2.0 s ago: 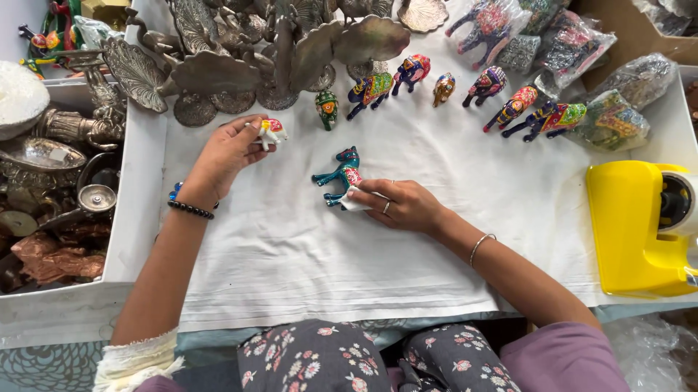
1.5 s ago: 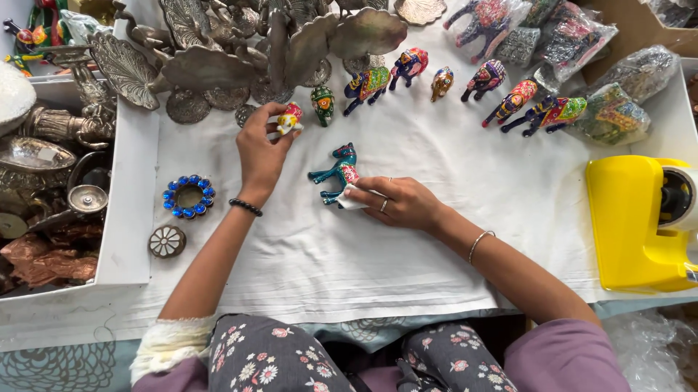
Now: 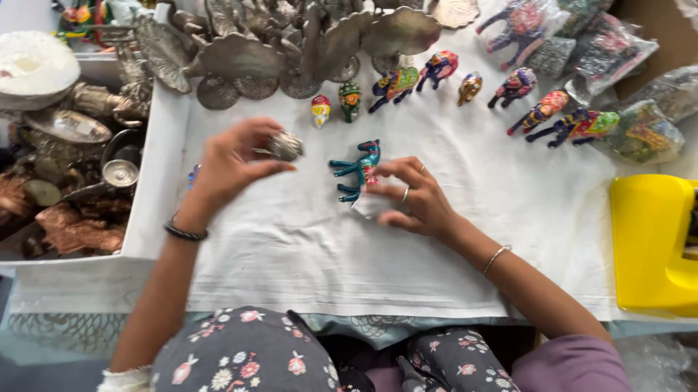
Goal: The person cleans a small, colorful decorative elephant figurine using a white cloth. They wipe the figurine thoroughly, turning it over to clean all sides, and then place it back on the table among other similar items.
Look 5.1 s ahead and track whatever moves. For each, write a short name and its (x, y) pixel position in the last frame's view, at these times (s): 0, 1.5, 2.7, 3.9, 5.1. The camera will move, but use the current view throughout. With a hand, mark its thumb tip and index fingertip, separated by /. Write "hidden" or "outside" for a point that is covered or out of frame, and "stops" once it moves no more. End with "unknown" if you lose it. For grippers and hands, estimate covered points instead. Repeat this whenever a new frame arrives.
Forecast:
small white cloth: (371, 204) (371, 204) hidden hidden (404, 165)
small silver dome ornament: (285, 146) (285, 125) (210, 142) stops
left hand: (287, 166)/(283, 134) (289, 140)/(288, 111) (357, 188)/(362, 165) (360, 196)/(366, 167) (362, 184)/(350, 175)
right hand: (372, 220)/(363, 186) (364, 200)/(363, 168) (376, 193)/(370, 168) (403, 209)/(387, 213) (414, 182)/(392, 162)

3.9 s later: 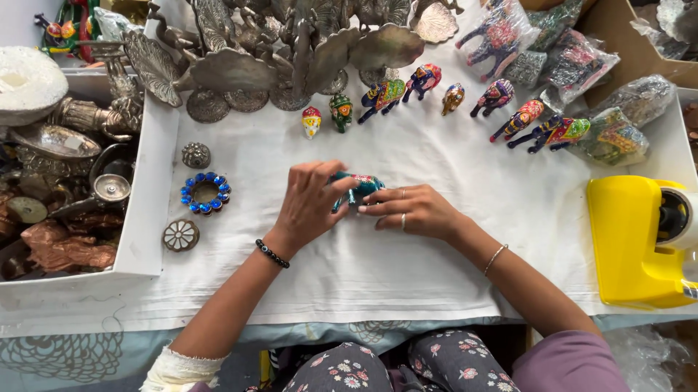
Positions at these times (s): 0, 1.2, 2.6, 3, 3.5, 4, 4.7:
teal painted horse figurine: (358, 186) (354, 180) (363, 158) (360, 171) (375, 189) (372, 187) (370, 199)
small white cloth: hidden (398, 174) (352, 196) (372, 180) (400, 166) (341, 207) (359, 201)
left hand: (351, 204)/(358, 176) (353, 192)/(340, 183) (341, 184)/(336, 191) (356, 204)/(342, 176) (365, 223)/(367, 164) (351, 216)/(361, 163) (355, 225)/(359, 184)
right hand: (394, 216)/(378, 220) (404, 189)/(383, 170) (369, 214)/(357, 179) (376, 197)/(377, 169) (399, 170)/(400, 181) (360, 220)/(354, 213) (377, 201)/(367, 198)

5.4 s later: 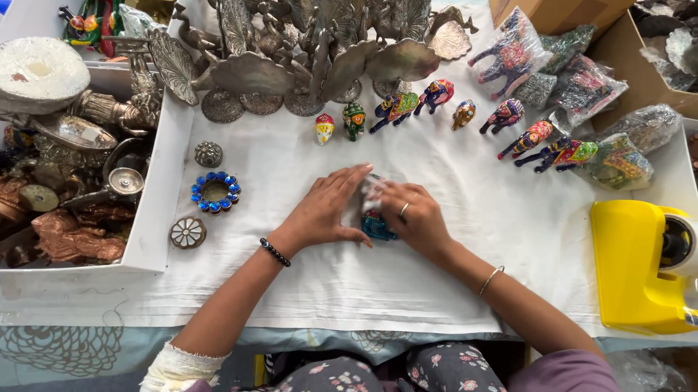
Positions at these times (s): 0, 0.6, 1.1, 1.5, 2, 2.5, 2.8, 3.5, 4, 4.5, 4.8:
small white cloth: (372, 194) (357, 227) (357, 223) (359, 221) (357, 221) (355, 222) (373, 204) (354, 219) (363, 203) (369, 194) (398, 179)
left hand: (370, 245)/(369, 166) (362, 240)/(373, 178) (365, 240)/(373, 178) (363, 240)/(375, 179) (364, 241)/(374, 180) (362, 242)/(372, 182) (367, 244)/(374, 181) (363, 243)/(372, 182) (369, 242)/(371, 179) (372, 240)/(365, 172) (374, 241)/(368, 173)
right hand: (382, 211)/(375, 200) (370, 235)/(363, 224) (374, 233)/(364, 225) (374, 233)/(366, 223) (374, 232)/(363, 223) (376, 234)/(364, 227) (386, 225)/(376, 214) (371, 231)/(360, 223) (379, 222)/(365, 211) (382, 217)/(372, 209) (399, 194)/(394, 187)

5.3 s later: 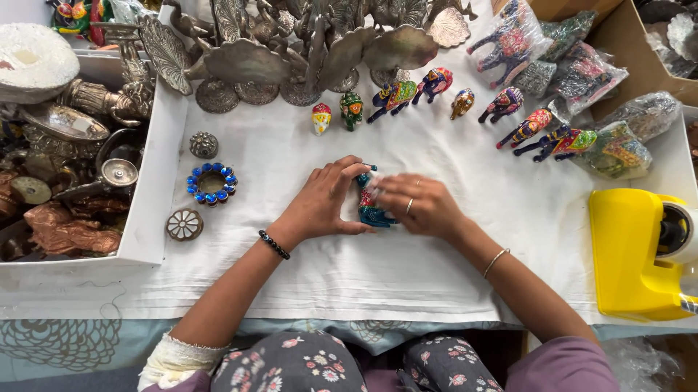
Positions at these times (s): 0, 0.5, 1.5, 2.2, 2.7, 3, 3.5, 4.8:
teal painted horse figurine: (372, 200) (369, 192) (369, 203) (368, 188) (368, 193) (367, 185) (368, 184) (366, 195)
small white cloth: (374, 185) (379, 193) (362, 194) (349, 208) (364, 181) (347, 207) (351, 202) (358, 194)
right hand: (386, 207)/(375, 199) (370, 217)/(363, 201) (384, 205)/(373, 176) (368, 222)/(356, 218) (380, 195)/(366, 185) (373, 214)/(355, 208) (367, 218)/(356, 206) (379, 202)/(366, 193)

